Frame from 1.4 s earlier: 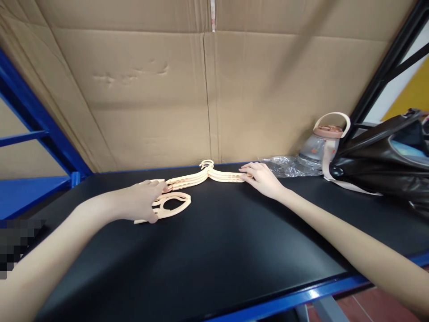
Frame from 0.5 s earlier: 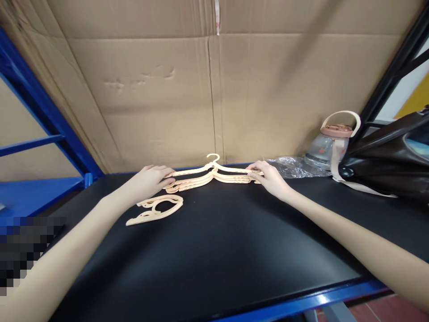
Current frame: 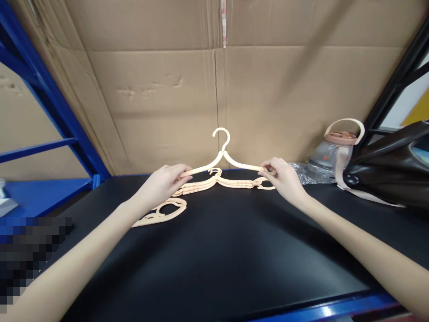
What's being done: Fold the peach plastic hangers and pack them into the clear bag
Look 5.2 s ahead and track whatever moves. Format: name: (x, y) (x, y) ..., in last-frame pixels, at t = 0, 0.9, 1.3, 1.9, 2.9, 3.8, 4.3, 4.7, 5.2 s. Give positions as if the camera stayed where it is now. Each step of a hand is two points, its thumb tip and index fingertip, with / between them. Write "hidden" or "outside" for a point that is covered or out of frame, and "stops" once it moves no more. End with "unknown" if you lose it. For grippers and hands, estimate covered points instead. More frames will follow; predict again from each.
peach folding plastic hanger: (223, 155) (249, 143) (242, 151) (229, 165) (221, 171) (208, 182) (187, 167) (201, 180) (211, 186)
left hand: (191, 177)/(189, 177) (184, 177)/(195, 168) (174, 160)/(179, 160) (211, 186)/(199, 172) (206, 188)/(210, 183) (215, 182)/(213, 193) (196, 166)/(196, 172) (207, 178)/(204, 189) (215, 186)/(213, 198)
right hand: (260, 171)/(262, 171) (270, 164)/(269, 163) (267, 169)/(263, 164) (258, 179)/(253, 174) (252, 189)/(248, 182) (245, 200)/(241, 188) (258, 175)/(254, 184) (260, 171)/(255, 172) (241, 206)/(236, 188)

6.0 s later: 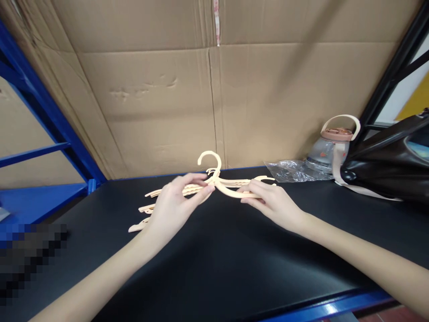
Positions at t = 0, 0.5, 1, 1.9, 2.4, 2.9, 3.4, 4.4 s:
peach folding plastic hanger: (214, 181) (226, 165) (215, 182) (228, 209) (229, 210) (223, 208) (228, 200) (160, 206)
left hand: (211, 184)/(208, 179) (200, 177)/(210, 180) (187, 166)/(198, 167) (224, 197)/(229, 205) (228, 199)/(233, 202) (221, 195)/(226, 192) (199, 175)/(200, 168) (156, 213)/(162, 195)
right hand: (245, 198)/(240, 195) (250, 186)/(246, 183) (247, 199)/(241, 195) (242, 218)/(237, 194) (241, 209)/(241, 205) (231, 229)/(232, 180) (235, 227)/(228, 182) (236, 226)/(225, 196)

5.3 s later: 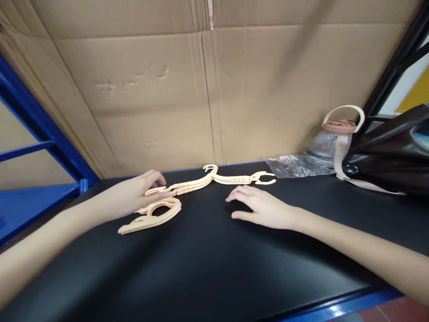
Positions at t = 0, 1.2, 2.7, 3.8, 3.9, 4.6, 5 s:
peach folding plastic hanger: (213, 174) (222, 160) (219, 171) (178, 173) (173, 170) (187, 180) (198, 187)
left hand: (170, 192)/(164, 188) (197, 180)/(203, 178) (209, 201)/(206, 179) (189, 173)/(189, 180) (185, 169)/(184, 178) (196, 181)/(196, 187) (205, 190)/(203, 195)
right hand: (233, 215)/(227, 203) (247, 180)/(247, 178) (246, 189)/(244, 185) (243, 203)/(241, 194) (245, 190)/(246, 186) (252, 171)/(247, 175) (249, 179)/(246, 179)

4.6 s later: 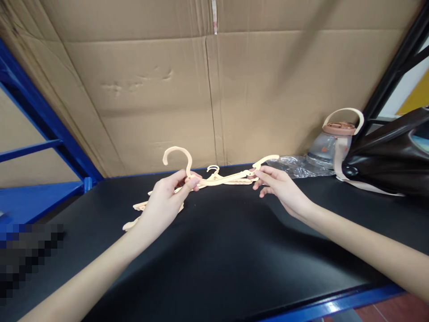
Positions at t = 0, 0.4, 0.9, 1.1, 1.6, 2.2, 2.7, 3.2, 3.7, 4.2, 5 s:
peach folding plastic hanger: (191, 178) (202, 185) (205, 189) (204, 189) (220, 163) (212, 179) (222, 200) (226, 206) (225, 196) (226, 198) (229, 206)
left hand: (200, 179)/(199, 186) (208, 188)/(206, 193) (212, 191)/(212, 193) (214, 191)/(213, 193) (189, 171)/(196, 184) (171, 160)/(195, 169) (213, 188)/(213, 191) (225, 197)/(227, 203) (220, 195)/(221, 172) (219, 195)/(215, 177) (221, 226)/(221, 180)
right hand: (253, 171)/(249, 174) (251, 178)/(248, 178) (247, 190)/(238, 189) (243, 200)/(235, 188) (251, 178)/(247, 180) (245, 189)/(243, 192) (240, 202)/(239, 193) (238, 205)/(239, 208) (237, 208)/(226, 186) (239, 205)/(229, 180) (240, 199)/(229, 193)

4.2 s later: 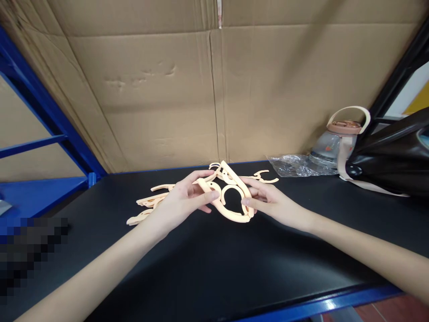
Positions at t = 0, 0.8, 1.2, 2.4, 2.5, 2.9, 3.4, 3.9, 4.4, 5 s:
peach folding plastic hanger: (229, 194) (230, 203) (232, 212) (174, 182) (169, 189) (158, 202) stops
peach folding plastic hanger: (217, 173) (217, 173) (217, 173) (217, 173) (217, 173) (217, 173) (217, 173) (217, 173) (218, 163) (223, 147)
left hand: (222, 191)/(217, 173) (223, 222)/(223, 177) (228, 233)/(237, 194) (180, 194)/(181, 174) unknown
right hand: (241, 201)/(231, 177) (243, 195)/(232, 190) (237, 218)/(231, 195) (251, 175)/(244, 178) (248, 181)/(243, 184) (244, 189)/(240, 190) (249, 183)/(246, 184) (245, 181)/(244, 176) (248, 171)/(252, 175) (262, 172)/(267, 175)

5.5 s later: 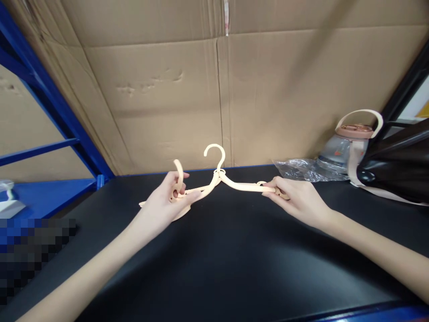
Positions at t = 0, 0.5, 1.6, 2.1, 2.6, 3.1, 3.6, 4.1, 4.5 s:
peach folding plastic hanger: (219, 174) (218, 178) (212, 180) (229, 190) (238, 178) (222, 209) (236, 207) (237, 198) (238, 210)
left hand: (199, 191)/(190, 180) (199, 197)/(199, 197) (201, 202)/(205, 180) (216, 213)/(226, 192) (217, 204)/(235, 218) (198, 187)/(207, 187) (225, 192)/(226, 204) (237, 194)/(238, 199) (227, 194)/(229, 185)
right hand: (266, 193)/(271, 194) (267, 196)/(270, 199) (269, 181)/(269, 190) (255, 212)/(256, 209) (263, 202)/(256, 187) (259, 221)/(242, 212) (263, 215)/(256, 186) (247, 202)/(237, 191) (251, 227)/(230, 196)

